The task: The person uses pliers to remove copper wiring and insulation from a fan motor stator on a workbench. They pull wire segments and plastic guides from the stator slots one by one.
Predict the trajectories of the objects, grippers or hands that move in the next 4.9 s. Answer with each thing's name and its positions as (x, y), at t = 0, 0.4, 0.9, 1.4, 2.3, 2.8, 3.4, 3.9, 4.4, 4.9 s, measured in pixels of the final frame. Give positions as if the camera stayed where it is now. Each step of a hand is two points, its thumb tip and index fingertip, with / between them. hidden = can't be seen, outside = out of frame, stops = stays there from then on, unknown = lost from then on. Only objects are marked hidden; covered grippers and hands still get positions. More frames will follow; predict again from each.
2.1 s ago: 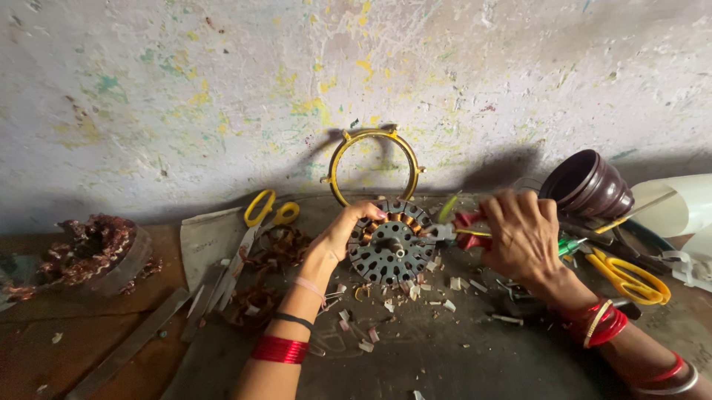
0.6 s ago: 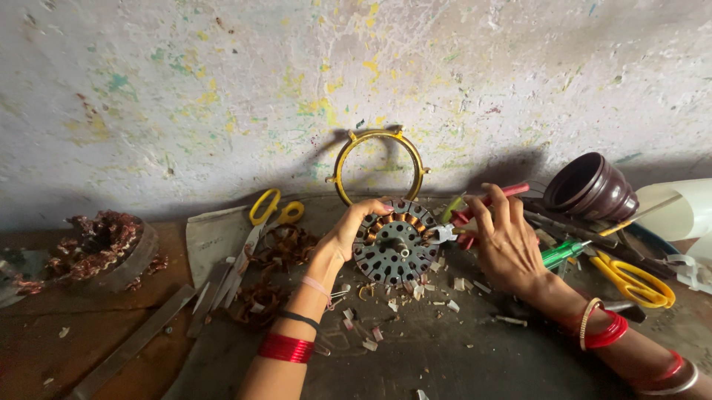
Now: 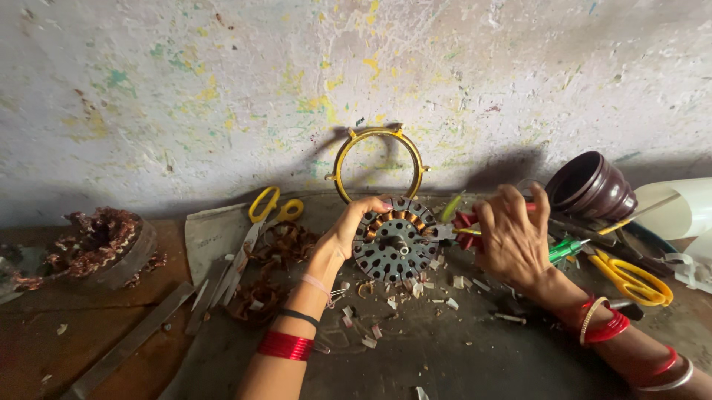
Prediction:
left hand: (379, 206)/(388, 212) (384, 214)/(391, 219) (387, 211)/(394, 207) (377, 206)/(389, 207) (377, 205)/(391, 204) (376, 202)/(390, 204) (377, 203)/(389, 205) (378, 202)/(393, 206) (394, 204)/(393, 203) (384, 217)/(385, 212)
right hand: (468, 236)/(480, 203) (473, 247)/(477, 223) (480, 262)/(456, 230) (478, 240)/(476, 212) (470, 234)/(469, 203) (465, 243)/(474, 201) (462, 246)/(476, 207) (462, 241)/(466, 202) (473, 239)/(471, 222) (459, 241)/(470, 210)

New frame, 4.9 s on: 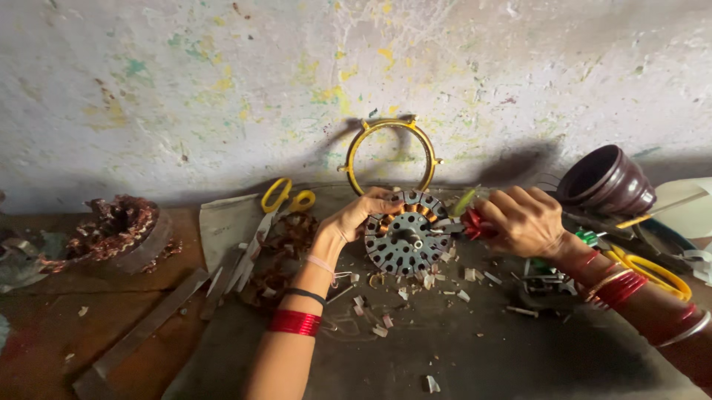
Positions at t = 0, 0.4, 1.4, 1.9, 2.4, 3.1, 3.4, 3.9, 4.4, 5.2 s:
red-handled pliers: (473, 226) (463, 220) (473, 217) (471, 223) (477, 214) (498, 204) (529, 186) (517, 191) (506, 188) (502, 201)
left hand: (397, 209)/(397, 204) (383, 216)/(389, 213) (398, 211)/(400, 204) (397, 206)/(402, 206) (399, 201)/(405, 208) (406, 206)/(409, 206) (406, 228)/(409, 204) (403, 226)/(408, 211) (400, 224)/(404, 202) (413, 218)/(413, 216)
right hand: (473, 234)/(484, 202) (470, 209)/(473, 197) (496, 239)/(482, 227) (492, 246)/(476, 235) (484, 211)/(480, 191) (501, 222)/(506, 191) (524, 197)/(514, 180) (503, 215)/(499, 204) (489, 201)/(490, 199) (490, 212)/(492, 189)

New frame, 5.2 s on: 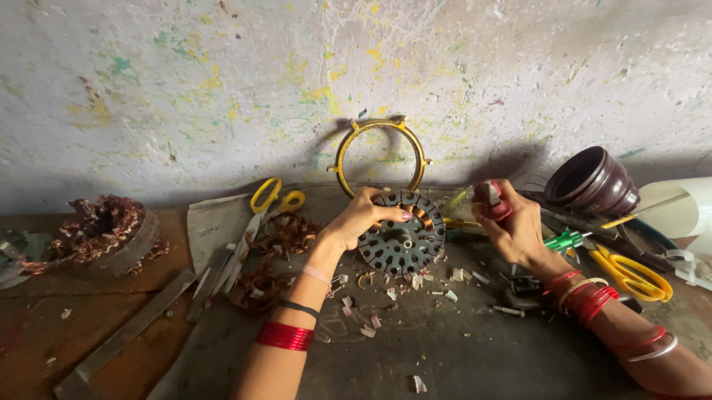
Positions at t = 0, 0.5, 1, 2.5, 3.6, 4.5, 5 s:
round fan motor stator with copper coils: (400, 233) (380, 238) (383, 235) (386, 234) (387, 224) stops
red-handled pliers: (492, 201) (472, 212) (458, 220) (460, 217) (457, 215) (455, 222) (456, 221)
left hand: (404, 217)/(404, 216) (390, 218)/(389, 211) (381, 227)/(393, 208) (387, 196)/(396, 206) (385, 194)/(391, 200) stops
right hand: (480, 212)/(482, 190) (470, 227)/(470, 196) (460, 227)/(458, 194) (470, 228)/(466, 188) (461, 226)/(466, 193) (460, 234)/(455, 208) (463, 237)/(465, 207)

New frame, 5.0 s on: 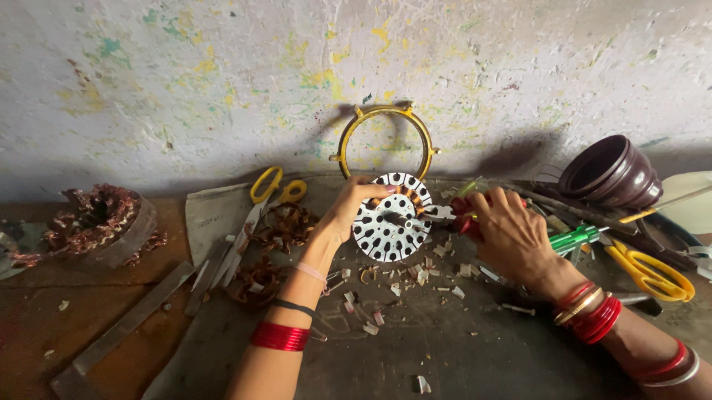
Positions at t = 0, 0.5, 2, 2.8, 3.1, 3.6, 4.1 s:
red-handled pliers: (463, 214) (463, 216) (471, 220) (473, 220) (474, 222) (476, 219) (479, 215)
left hand: (389, 188)/(397, 193) (388, 189)/(397, 194) (398, 203)/(396, 206) (407, 206)/(407, 205) (407, 206)/(411, 197) (400, 197)/(395, 205) (401, 202)/(402, 198)
right hand: (471, 231)/(473, 200) (470, 233)/(473, 199) (486, 233)/(484, 204) (485, 222)/(486, 204) (488, 229)/(482, 219) (496, 231)/(489, 206) (491, 224)/(505, 201)

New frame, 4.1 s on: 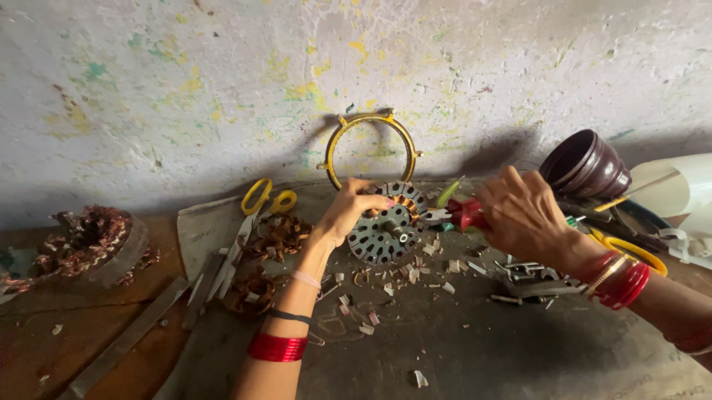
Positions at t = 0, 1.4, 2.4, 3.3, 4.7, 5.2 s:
left hand: (386, 206)/(387, 202) (396, 215)/(401, 208) (394, 216)/(397, 208) (397, 217)/(403, 205) (390, 224)/(393, 194) (388, 225)/(395, 214)
right hand: (473, 223)/(485, 200) (487, 231)/(479, 198) (483, 225)/(490, 211) (481, 235)/(480, 209) (477, 234)/(479, 217) (477, 225)/(463, 199)

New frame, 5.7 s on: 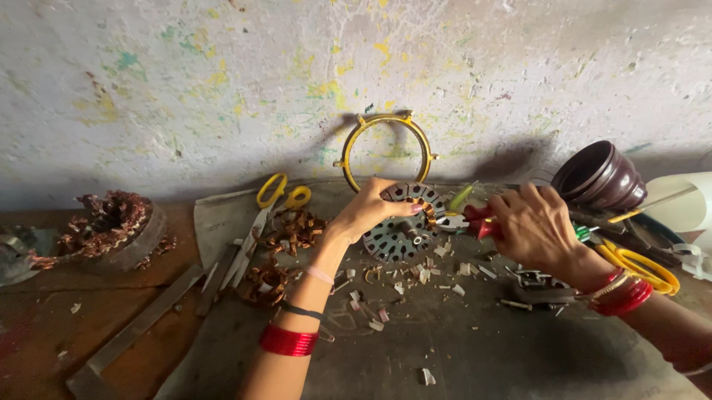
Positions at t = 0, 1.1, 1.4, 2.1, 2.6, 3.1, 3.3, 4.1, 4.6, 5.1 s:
left hand: (417, 213)/(420, 192) (409, 222)/(423, 191) (407, 224)/(424, 188) (406, 219)/(419, 201) (402, 218)/(417, 200) (401, 217)/(407, 213) (401, 216)/(402, 215) (398, 221)/(408, 208) (403, 211)/(390, 184) (396, 213)/(397, 195)
right hand: (492, 224)/(492, 203) (497, 242)/(495, 206) (494, 245)/(496, 210) (491, 232)/(499, 215) (492, 233)/(498, 221) (496, 232)/(491, 211) (497, 233)/(497, 201) (493, 233)/(499, 215) (497, 224)/(498, 201) (486, 224)/(484, 197)

